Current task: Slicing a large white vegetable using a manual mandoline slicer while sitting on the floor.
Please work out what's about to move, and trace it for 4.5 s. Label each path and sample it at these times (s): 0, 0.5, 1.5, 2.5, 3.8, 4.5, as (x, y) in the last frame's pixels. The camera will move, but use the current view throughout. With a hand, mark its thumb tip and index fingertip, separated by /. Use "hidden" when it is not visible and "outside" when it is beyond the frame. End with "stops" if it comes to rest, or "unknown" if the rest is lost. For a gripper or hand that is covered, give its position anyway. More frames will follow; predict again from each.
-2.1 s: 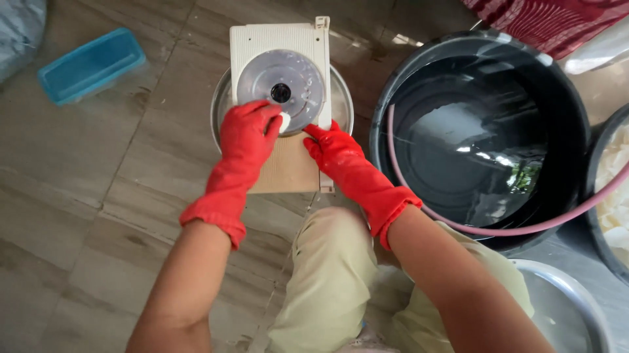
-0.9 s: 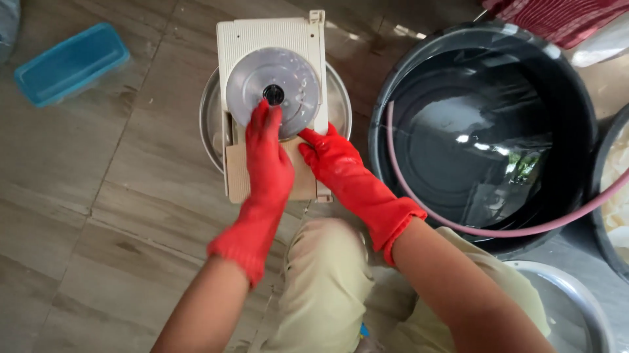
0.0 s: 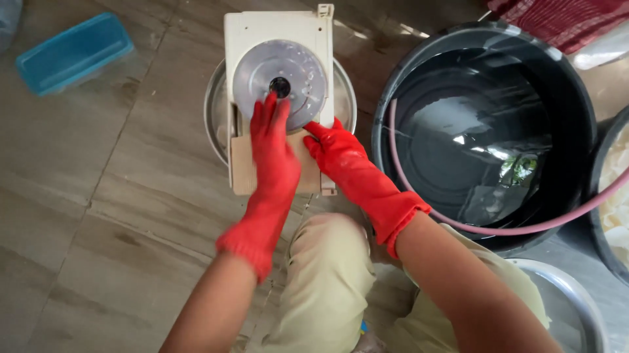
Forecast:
left hand: (284, 135)/(288, 93) (279, 131)/(283, 92) (286, 120)/(291, 87) (298, 132)/(290, 103) (290, 119)/(288, 91) (292, 106)/(289, 76)

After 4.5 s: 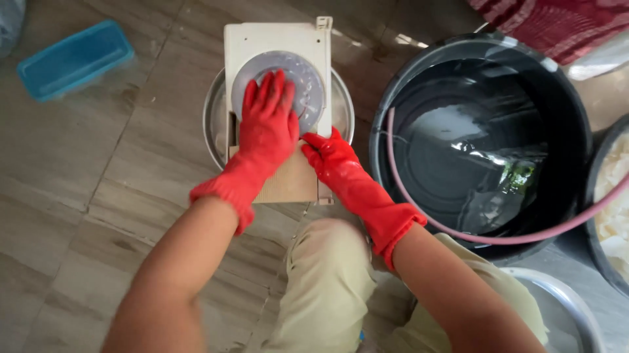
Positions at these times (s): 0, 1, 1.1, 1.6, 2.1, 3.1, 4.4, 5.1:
left hand: (293, 107)/(291, 77) (296, 99)/(292, 68) (290, 87)/(282, 58) (286, 89)/(279, 58) (290, 94)/(283, 63) (298, 87)/(287, 55) (305, 111)/(303, 83) (295, 95)/(289, 63)

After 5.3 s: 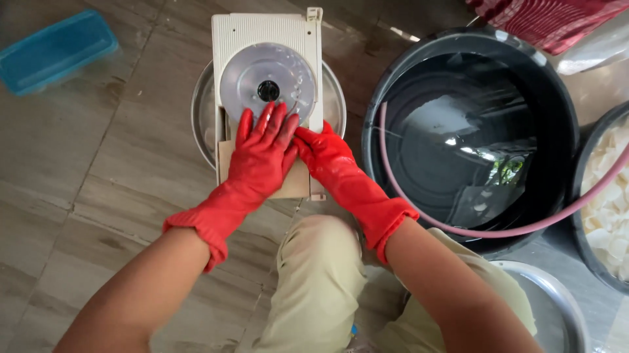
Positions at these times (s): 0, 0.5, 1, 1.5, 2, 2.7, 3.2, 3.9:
left hand: (296, 137)/(296, 108) (294, 134)/(289, 101) (295, 132)/(292, 99) (292, 124)/(283, 91) (294, 127)/(280, 94) (287, 88)/(268, 59) (257, 93)/(243, 72) (283, 191)/(290, 174)
right hand: (292, 140)/(294, 125) (300, 147)/(292, 134) (299, 147)/(291, 135) (291, 144)/(293, 128) (293, 145)/(293, 130) (301, 146)/(294, 135) (296, 144)/(295, 133) (327, 136)/(323, 116)

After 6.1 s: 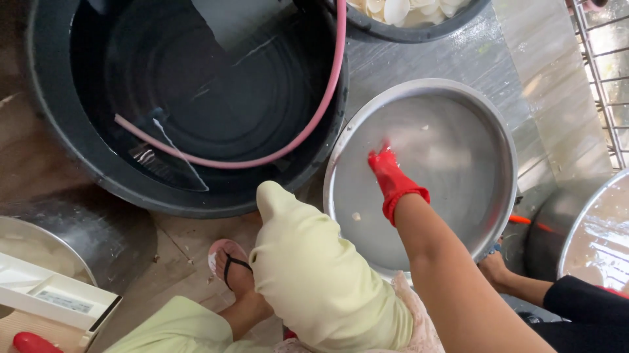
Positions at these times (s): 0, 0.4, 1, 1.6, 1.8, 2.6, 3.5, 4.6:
long peeled white vegetable: hidden (382, 139) (354, 180) (300, 170) (120, 278) outside outside outside
right hand: (371, 151)/(383, 138) (365, 144)/(387, 143) (365, 165)/(352, 163) (310, 180)/(290, 149) (135, 336)/(99, 249) outside outside outside

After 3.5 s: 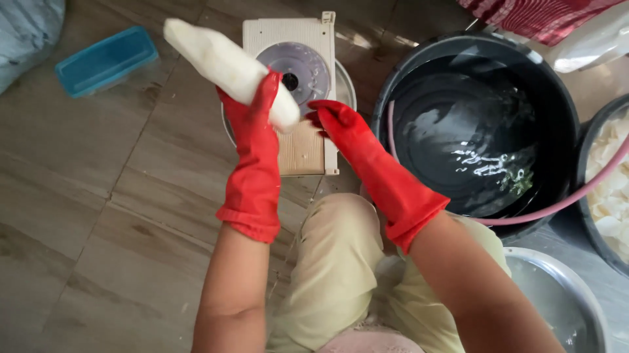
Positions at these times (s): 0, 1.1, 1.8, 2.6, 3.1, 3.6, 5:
long peeled white vegetable: (234, 72) (264, 44) (261, 77) (251, 52) (257, 58) (252, 57) (250, 63)
left hand: (271, 80)/(225, 69) (297, 70)/(244, 46) (290, 81)/(235, 70) (285, 68)/(233, 55) (290, 67)/(237, 56) (285, 64)/(232, 56) (283, 70)/(226, 64)
right hand: (316, 111)/(309, 103) (309, 132)/(305, 119) (310, 129)/(305, 120) (310, 129)/(305, 119) (309, 128)/(304, 119) (309, 127)/(304, 113) (308, 123)/(302, 110)

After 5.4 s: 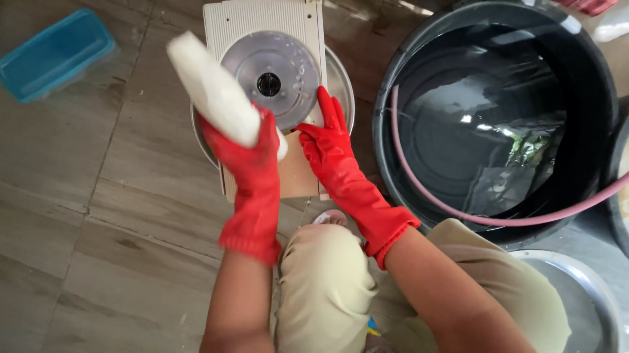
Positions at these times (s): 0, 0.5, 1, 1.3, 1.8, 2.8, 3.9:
long peeled white vegetable: (226, 98) (225, 106) (226, 107) (224, 60) (219, 52) stops
left hand: (269, 115)/(207, 103) (267, 120)/(205, 108) (267, 116)/(204, 106) (266, 65)/(196, 61) (264, 58)/(190, 49) (264, 69)/(196, 56) (260, 50)/(188, 48)

